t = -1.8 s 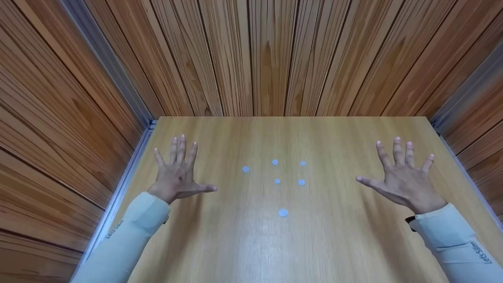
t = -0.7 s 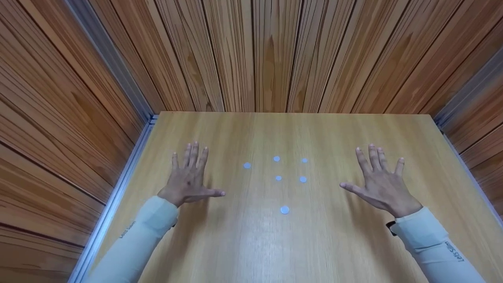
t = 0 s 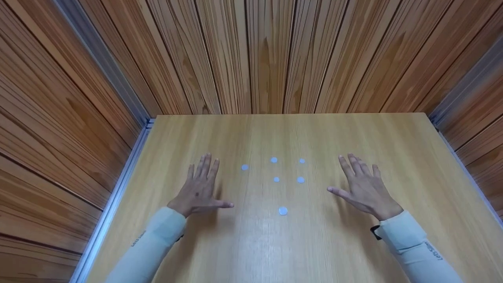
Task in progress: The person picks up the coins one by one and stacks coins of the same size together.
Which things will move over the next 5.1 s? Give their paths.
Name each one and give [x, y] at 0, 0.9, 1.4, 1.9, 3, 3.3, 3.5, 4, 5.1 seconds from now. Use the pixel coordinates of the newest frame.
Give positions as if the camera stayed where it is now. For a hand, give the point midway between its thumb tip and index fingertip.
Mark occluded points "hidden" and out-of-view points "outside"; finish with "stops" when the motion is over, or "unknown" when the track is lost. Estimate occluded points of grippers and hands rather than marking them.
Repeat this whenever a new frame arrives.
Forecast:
left hand: [229, 182] [240, 189] [248, 195] [256, 198] [275, 205] [278, 205] [281, 206] [283, 209] [284, 212]
right hand: [338, 173] [325, 183] [319, 189] [311, 188] [295, 204] [293, 206] [292, 208] [290, 209] [286, 213]

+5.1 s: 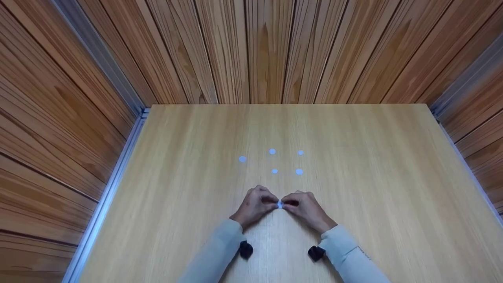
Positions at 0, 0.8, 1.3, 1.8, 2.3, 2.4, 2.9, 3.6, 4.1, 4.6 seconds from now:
large silver coin: [280, 204] [268, 209] [260, 212] [255, 214] stops
left hand: [282, 204] [270, 208] [262, 211] [256, 213] [253, 214] [253, 214] [254, 212] [245, 187] [245, 172] [246, 163]
right hand: [284, 205] [273, 210] [266, 213] [261, 215] stops

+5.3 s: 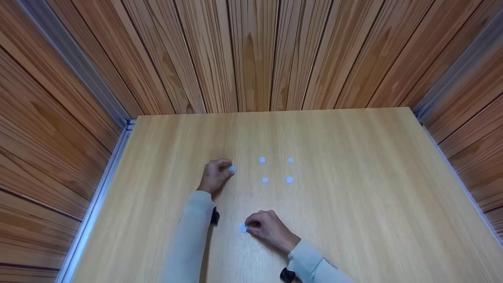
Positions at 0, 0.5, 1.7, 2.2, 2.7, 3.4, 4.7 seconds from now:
large silver coin: [232, 168] [233, 169] [233, 172] [231, 173] [230, 175] [228, 180] [229, 194]
left hand: [236, 167] [237, 168] [238, 173] [236, 175] [235, 177] [233, 180] [234, 194]

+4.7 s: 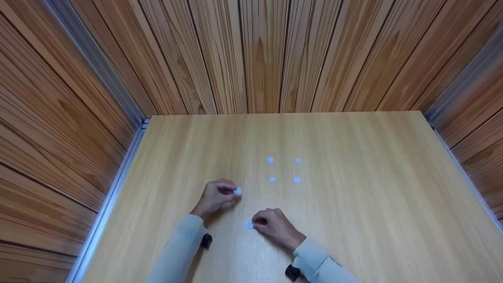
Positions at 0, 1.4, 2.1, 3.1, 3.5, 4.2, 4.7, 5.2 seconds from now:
large silver coin: [237, 191] [243, 216] [244, 224] stops
left hand: [242, 192] [246, 217] [247, 224] [253, 225] [252, 221] stops

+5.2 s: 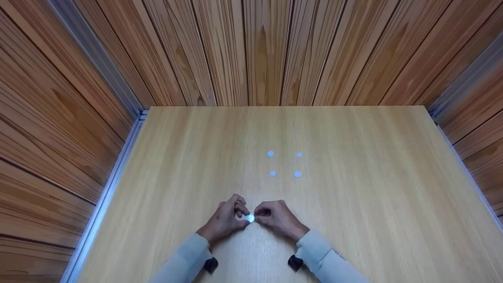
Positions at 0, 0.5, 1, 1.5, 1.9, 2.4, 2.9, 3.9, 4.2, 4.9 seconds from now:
right hand: [257, 217] [264, 208] [269, 195] [272, 190] [275, 177] [278, 163] [279, 151] [276, 152] stops

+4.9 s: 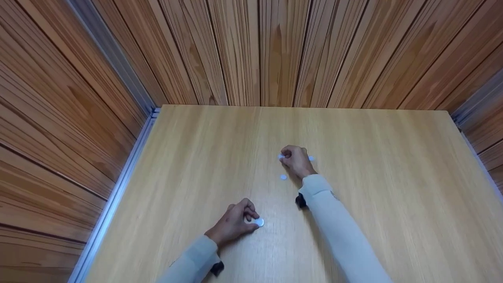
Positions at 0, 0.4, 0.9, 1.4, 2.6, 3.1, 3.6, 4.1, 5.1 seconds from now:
medium silver coin: [281, 157] [282, 157] [281, 159] [284, 159] [293, 172] [295, 184] [295, 196] [291, 209] [284, 223]
right hand: [284, 157] [284, 157] [285, 158] [289, 157] [298, 171] [300, 182] [301, 195] [297, 207] [286, 220]

